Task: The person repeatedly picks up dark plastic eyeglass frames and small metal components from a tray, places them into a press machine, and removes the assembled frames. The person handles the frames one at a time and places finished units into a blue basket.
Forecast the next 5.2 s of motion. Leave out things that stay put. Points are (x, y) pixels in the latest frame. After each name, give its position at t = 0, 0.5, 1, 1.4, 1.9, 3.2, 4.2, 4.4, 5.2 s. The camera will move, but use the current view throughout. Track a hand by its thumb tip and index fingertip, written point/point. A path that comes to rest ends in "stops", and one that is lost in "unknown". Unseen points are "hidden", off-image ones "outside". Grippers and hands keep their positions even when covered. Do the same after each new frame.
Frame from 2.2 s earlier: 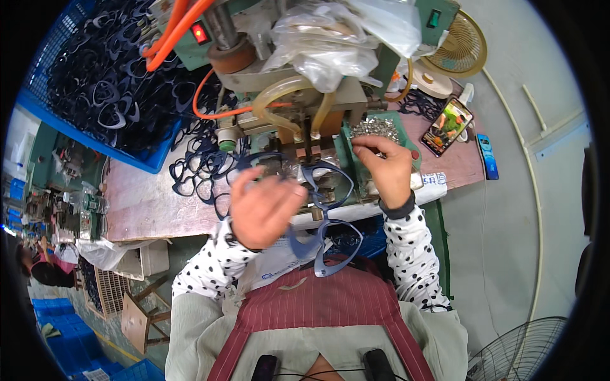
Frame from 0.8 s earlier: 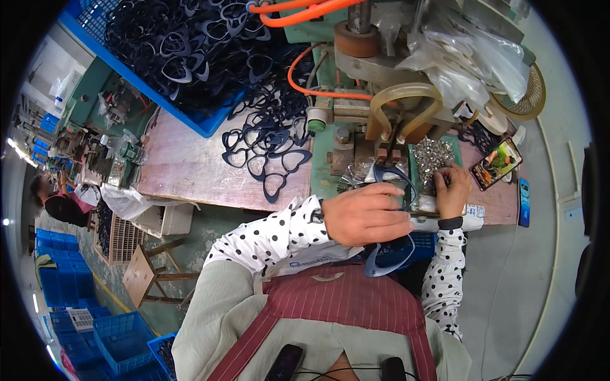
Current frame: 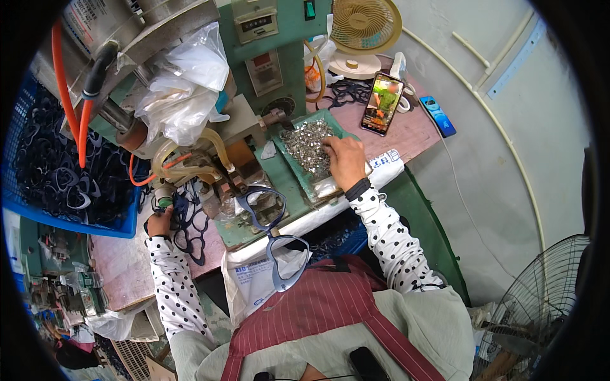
navy heart-shaped eyeglass frame: hidden hidden hidden (183, 225) (158, 240) (199, 239) (279, 230) stops
left hand: (169, 207)/(163, 218) (169, 202)/(166, 215) (170, 204)/(166, 217) (191, 222)/(182, 218) (162, 218)/(145, 210) (223, 231)/(210, 212) (288, 247)/(290, 229) (218, 243)/(216, 236) (210, 238)/(208, 220)
right hand: (326, 148)/(326, 145) (275, 178)/(268, 171) (248, 194)/(251, 163) (302, 157)/(304, 134) (302, 156)/(306, 136) (248, 184)/(261, 147) (331, 145)/(331, 141) (335, 142)/(335, 138) (305, 151)/(300, 145)

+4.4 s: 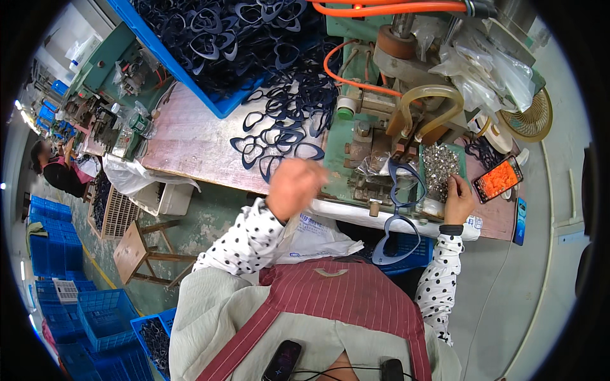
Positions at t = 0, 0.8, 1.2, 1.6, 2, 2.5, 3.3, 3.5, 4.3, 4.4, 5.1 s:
navy heart-shaped eyeglass frame: hidden (327, 172) (392, 213) (393, 233) (396, 212) (399, 206) (397, 213) (397, 213) hidden hidden hidden
navy heart-shaped eyeglass frame: (290, 158) (290, 158) (290, 158) (290, 158) (290, 158) (290, 158) (322, 153) (383, 199) (400, 214) stops
left hand: (319, 182)/(324, 174) (331, 173)/(350, 159) (398, 225)/(413, 211) (389, 238)/(413, 232) (391, 215)/(417, 216) (374, 208)/(393, 199) (320, 156)/(328, 140) (385, 209)/(401, 195) (397, 225)/(415, 223) (396, 223)/(414, 222) (329, 167)/(334, 156)
right hand: (452, 179)/(453, 176) (438, 168)/(438, 161) (403, 170)/(418, 153) (406, 161)/(427, 141) (442, 177)/(449, 171) (444, 174)/(447, 174) (441, 166)/(443, 163) (422, 169)/(422, 158) (440, 164)/(456, 150) (451, 176)/(461, 167) (452, 181)/(453, 181)

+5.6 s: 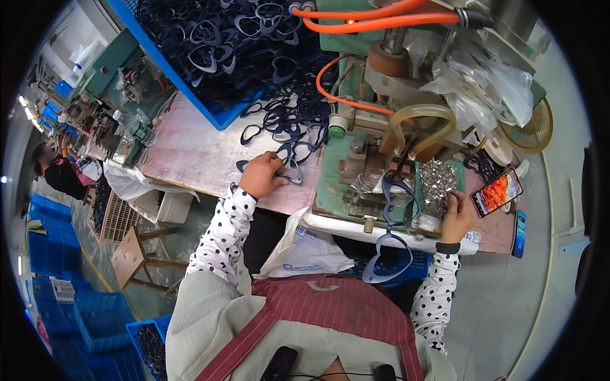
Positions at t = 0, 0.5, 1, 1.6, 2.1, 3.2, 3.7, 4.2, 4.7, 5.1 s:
navy heart-shaped eyeglass frame: (272, 170) (359, 216) (379, 254) (385, 232) (391, 227) (384, 230) hidden hidden hidden hidden
navy heart-shaped eyeglass frame: hidden (270, 161) (270, 161) (270, 161) (270, 161) (299, 170) (378, 231) (392, 230) (377, 231) (377, 231)
left hand: (283, 177)/(278, 168) (365, 210)/(383, 201) (381, 253)/(401, 252) (384, 240)/(408, 237) (273, 174)/(276, 163) (301, 159)/(300, 163) (372, 234)/(391, 224) (390, 242)/(409, 229) (303, 127)/(298, 115) (292, 136)/(299, 127)
right hand: (452, 195)/(453, 191) (417, 189)/(418, 176) (393, 176)/(414, 157) (441, 207)/(448, 202) (452, 197)/(452, 193) (402, 187)/(415, 169) (399, 176)/(420, 158) (437, 200)/(445, 192) (442, 193)/(443, 190) (442, 193)/(443, 190)

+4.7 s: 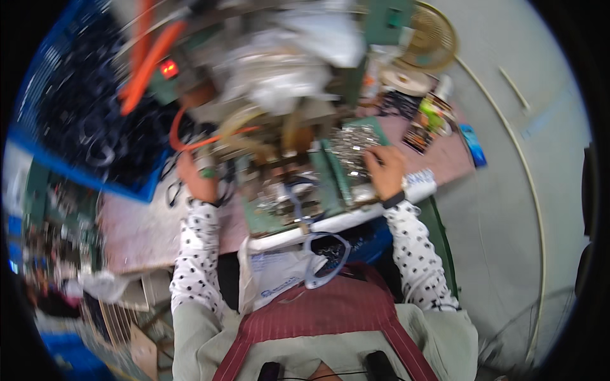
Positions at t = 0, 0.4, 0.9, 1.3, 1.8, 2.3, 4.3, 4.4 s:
navy heart-shaped eyeglass frame: hidden hidden (164, 161) (213, 189) (323, 225) (324, 224) hidden hidden
left hand: (214, 164)/(204, 156) (211, 175)/(213, 164) (165, 165)/(170, 160) (213, 192)/(214, 184) (323, 238)/(331, 222) (326, 234)/(333, 217) (218, 160)/(219, 147) (218, 161)/(219, 149)
right hand: (368, 154)/(368, 151) (368, 155)/(368, 151) (346, 160)/(343, 151) (308, 176)/(311, 157) (353, 145)/(362, 122) (374, 162)/(377, 156) (300, 174)/(311, 145) (300, 173)/(311, 144)

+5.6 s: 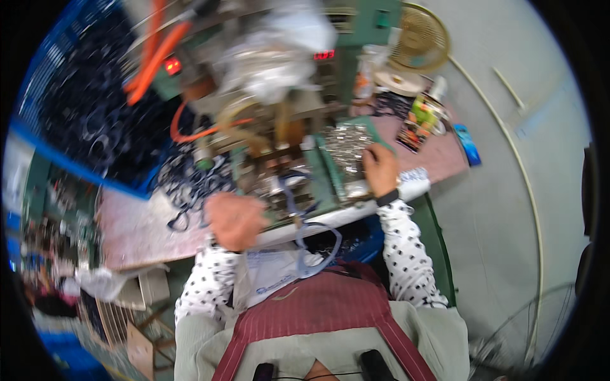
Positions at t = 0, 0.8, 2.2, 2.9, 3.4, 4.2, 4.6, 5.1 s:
navy heart-shaped eyeglass frame: hidden (180, 168) (206, 153) (304, 223) (308, 217) stops
navy heart-shaped eyeglass frame: hidden hidden hidden hidden hidden hidden (200, 190) (226, 241)
left hand: (263, 214)/(262, 201) (189, 175)/(186, 174) (213, 152)/(216, 145) (317, 233)/(323, 214) (321, 231)/(328, 209) (201, 170)/(199, 167) (196, 185)/(198, 181) (237, 236)/(222, 242)
right hand: (366, 152)/(367, 151) (361, 151)/(362, 148) (292, 168)/(307, 139) (317, 153)/(331, 125) (368, 165)/(375, 156) (364, 153)/(365, 149) (347, 153)/(344, 147) (298, 172)/(307, 148)

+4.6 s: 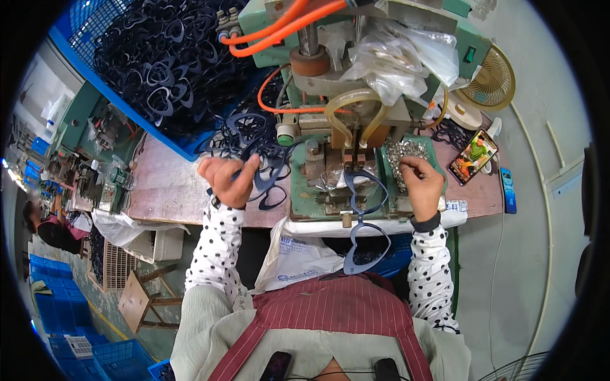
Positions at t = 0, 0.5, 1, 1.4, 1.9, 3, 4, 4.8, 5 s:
navy heart-shaped eyeglass frame: (255, 167) (278, 223) (362, 223) (363, 220) (358, 221) (358, 221) (356, 219) (360, 216) (361, 215)
navy heart-shaped eyeglass frame: hidden hidden hidden hidden hidden (352, 208) (386, 202) (376, 193) (377, 193)
left hand: (250, 161)/(256, 158) (286, 221)/(272, 224) (360, 237)/(367, 236) (361, 232)/(366, 230) (337, 225)/(323, 206) (341, 218)/(347, 208) (355, 205)/(359, 203) (359, 198)/(363, 193) (354, 205)/(361, 202)
right hand: (402, 167)/(400, 160) (358, 174)/(370, 152) (393, 158)/(405, 138) (415, 172)/(421, 163) (416, 167)/(418, 167) (378, 174)/(376, 163) (407, 161)/(414, 146) (411, 180)/(417, 172) (415, 172)/(418, 170)

